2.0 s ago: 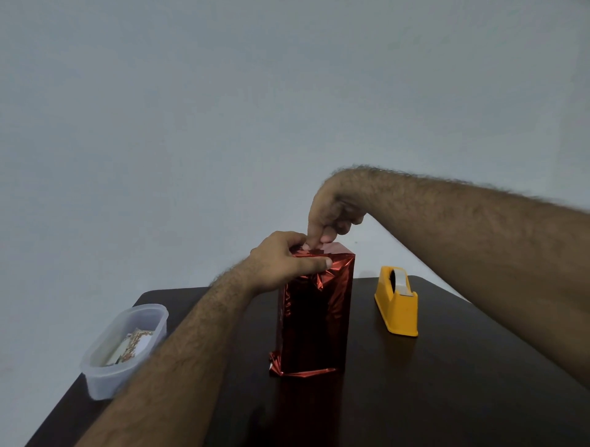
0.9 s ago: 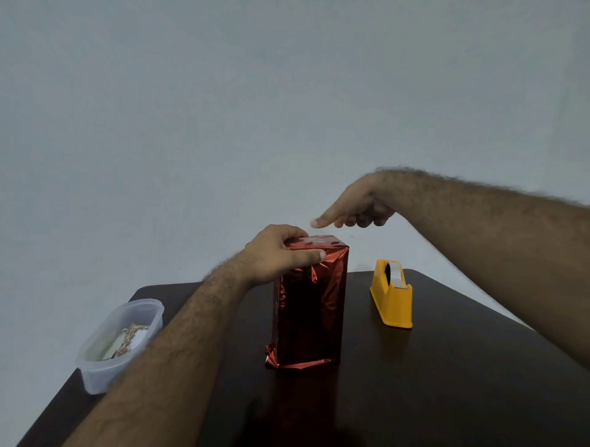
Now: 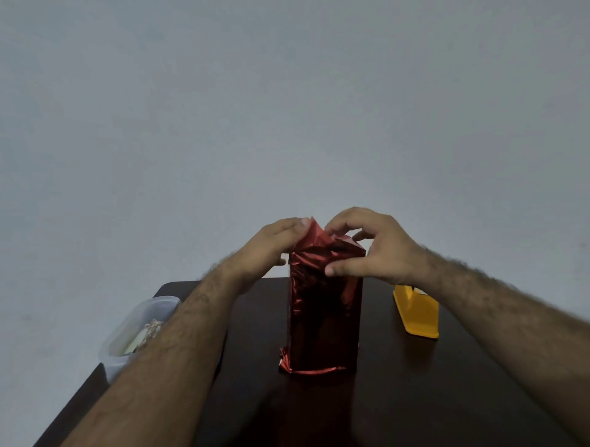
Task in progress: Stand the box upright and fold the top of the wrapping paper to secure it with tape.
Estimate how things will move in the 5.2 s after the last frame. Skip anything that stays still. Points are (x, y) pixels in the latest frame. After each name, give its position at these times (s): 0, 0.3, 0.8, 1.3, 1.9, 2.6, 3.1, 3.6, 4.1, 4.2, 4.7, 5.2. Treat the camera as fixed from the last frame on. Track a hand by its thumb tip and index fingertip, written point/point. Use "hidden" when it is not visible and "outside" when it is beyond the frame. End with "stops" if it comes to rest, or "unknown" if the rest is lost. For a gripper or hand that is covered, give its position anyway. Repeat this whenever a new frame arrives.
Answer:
box wrapped in red foil paper: (324, 306) (327, 303) (329, 301) (332, 296) (334, 295) (332, 299) (333, 295) (334, 295) (334, 295) (334, 296) (335, 295) (333, 301)
left hand: (308, 217)/(320, 226) (312, 230)/(311, 229) (285, 179)/(271, 202) (318, 250)/(300, 235) (302, 213)/(292, 210) (306, 225)/(309, 211) (298, 224)/(305, 208) (308, 224)/(311, 201) (317, 229)/(314, 209) (315, 230)/(315, 210) (318, 233)/(312, 211) (313, 233)/(309, 212)
right hand: (328, 270)/(327, 236) (336, 248)/(337, 230) (323, 228)/(324, 220) (325, 219)/(332, 209) (328, 220)/(336, 209) (327, 215)/(330, 206) (331, 220)/(330, 205) (330, 218)/(330, 202) (328, 216)/(330, 202) (327, 218)/(328, 202) (331, 214)/(332, 208) (327, 228)/(327, 223)

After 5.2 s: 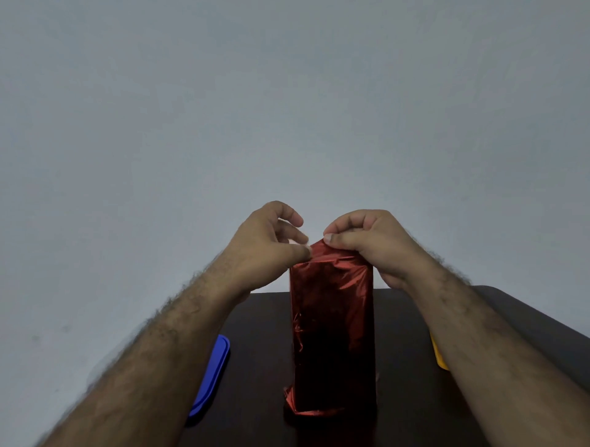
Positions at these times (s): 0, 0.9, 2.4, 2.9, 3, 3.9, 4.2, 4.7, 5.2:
left hand: (308, 250)/(302, 226) (311, 255)/(311, 234) (325, 246)/(328, 245) (322, 246)/(338, 260) (322, 246)/(337, 262) (327, 248)/(317, 274) (325, 248)/(320, 272) (326, 243)/(321, 271) (324, 243)/(319, 269)
right hand: (327, 242)/(327, 237) (324, 256)/(326, 228) (342, 259)/(336, 247) (341, 257)/(341, 245) (347, 240)/(353, 247) (471, 317)/(475, 320) (467, 324)/(466, 323) (444, 297)/(465, 305) (461, 322)/(467, 313)

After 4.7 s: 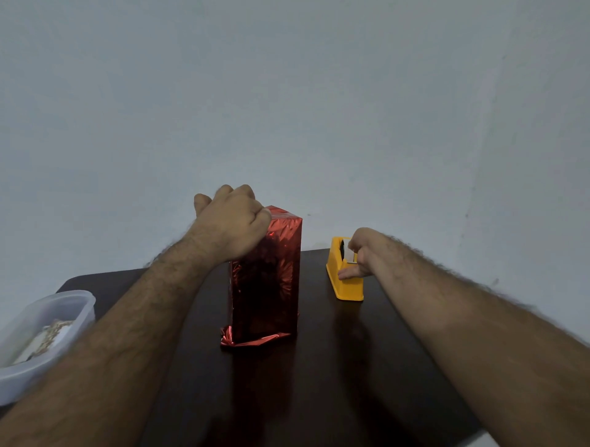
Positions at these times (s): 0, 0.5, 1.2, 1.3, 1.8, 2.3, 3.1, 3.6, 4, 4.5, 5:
piece of clear tape: hidden hidden (355, 269) (355, 269) (357, 297) (315, 206) (281, 207) (278, 215) stops
right hand: (343, 247)/(354, 253) (353, 263)/(356, 258) (352, 273)/(362, 275) (352, 276)/(360, 276) (357, 302)/(363, 303) (319, 203)/(315, 204) (288, 203)/(285, 202) (284, 215)/(286, 213) (286, 208)/(295, 204) (282, 214)/(311, 235) (270, 213)/(286, 227)

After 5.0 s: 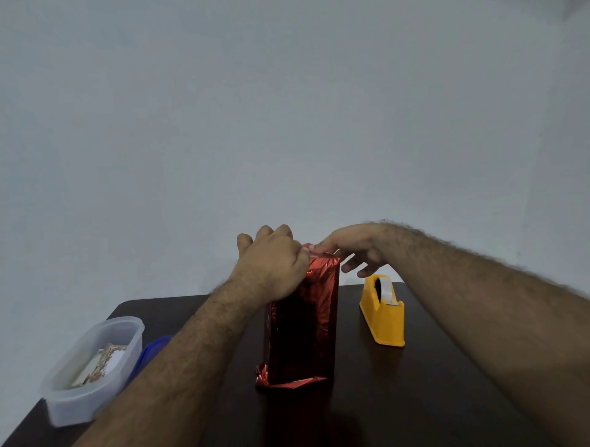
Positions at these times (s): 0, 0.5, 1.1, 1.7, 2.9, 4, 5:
box wrapped in red foil paper: (302, 317) (301, 318) (300, 320) (307, 330) (291, 304) (286, 281) (289, 311)
yellow tape dispenser: (383, 311) (383, 311) (383, 311) (390, 310) (395, 309) stops
left hand: (303, 243)/(293, 269) (298, 245)/(290, 269) (312, 238)/(314, 228) (338, 265)/(332, 261) (321, 284)/(301, 229) (312, 271)/(252, 206) (309, 306)/(256, 246)
right hand: (309, 250)/(323, 264) (353, 252)/(347, 256) (407, 298)/(408, 291) (387, 323)/(394, 293) (302, 324)/(307, 295) (318, 354)/(304, 340) (339, 313)/(332, 295)

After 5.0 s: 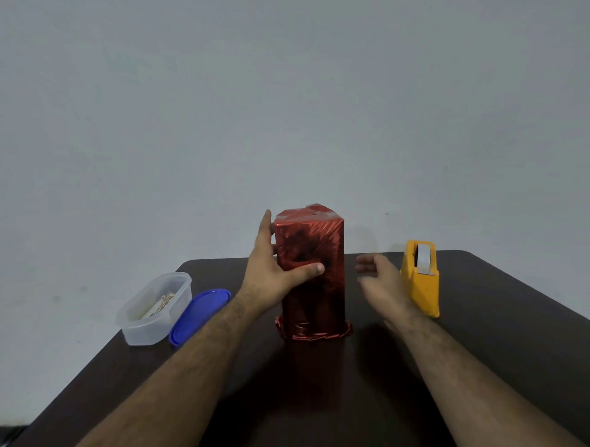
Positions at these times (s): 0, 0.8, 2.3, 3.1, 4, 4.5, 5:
box wrapped in red foil paper: (311, 275) (313, 273) (318, 264) (318, 264) (318, 264) (318, 264) (312, 278)
yellow tape dispenser: (421, 278) (421, 278) (428, 280) (430, 280) (432, 281) (434, 245) (434, 245)
piece of clear tape: hidden hidden hidden (424, 275) (420, 238) (291, 199) (289, 211)
left hand: (319, 271)/(271, 213) (319, 249)/(272, 204) (420, 275)/(417, 273) (416, 282)/(418, 280) (418, 238)/(418, 243) (280, 197)/(286, 196) (278, 208)/(284, 209)
right hand: (363, 279)/(357, 261) (336, 258)/(345, 238) (421, 281)/(435, 277) (421, 281)/(434, 278) (434, 273)/(438, 260) (328, 194)/(336, 196) (299, 222)/(309, 220)

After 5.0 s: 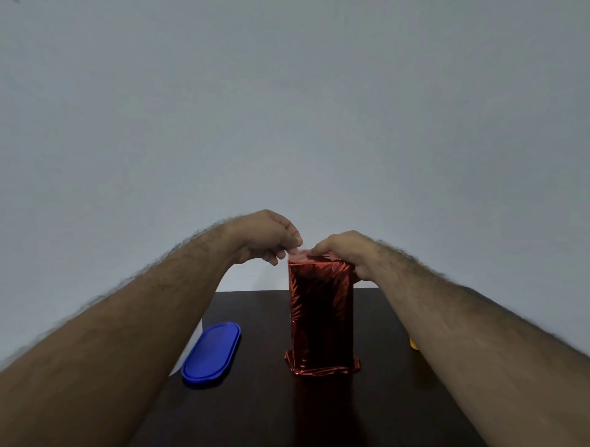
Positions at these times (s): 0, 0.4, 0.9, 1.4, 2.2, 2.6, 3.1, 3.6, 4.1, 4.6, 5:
box wrapped in red foil paper: (322, 312) (322, 313) (322, 314) (322, 316) (322, 316) (322, 315) (323, 316) (323, 321) (302, 311) (314, 299) (313, 293)
piece of clear tape: (300, 249) (303, 255) (306, 258) (305, 262) (303, 261) hidden hidden hidden hidden hidden hidden
left hand: (290, 246)/(296, 247) (293, 251)/(298, 253) (299, 255)/(302, 257) (296, 255)/(295, 256) (299, 260)/(274, 256) (313, 258)/(281, 258) (305, 255)/(276, 261) (349, 258)/(315, 265) (308, 281)/(309, 259) (306, 253)/(302, 248) (301, 247)/(296, 251)
right hand: (308, 259)/(317, 257) (310, 260)/(315, 258) (309, 258)/(318, 256) (310, 259)/(318, 256) (308, 259)/(318, 256) (316, 259)/(321, 255) (314, 260)/(322, 257) (316, 254)/(320, 256) (334, 238)/(339, 244) (310, 236)/(309, 237) (313, 228)/(314, 226)

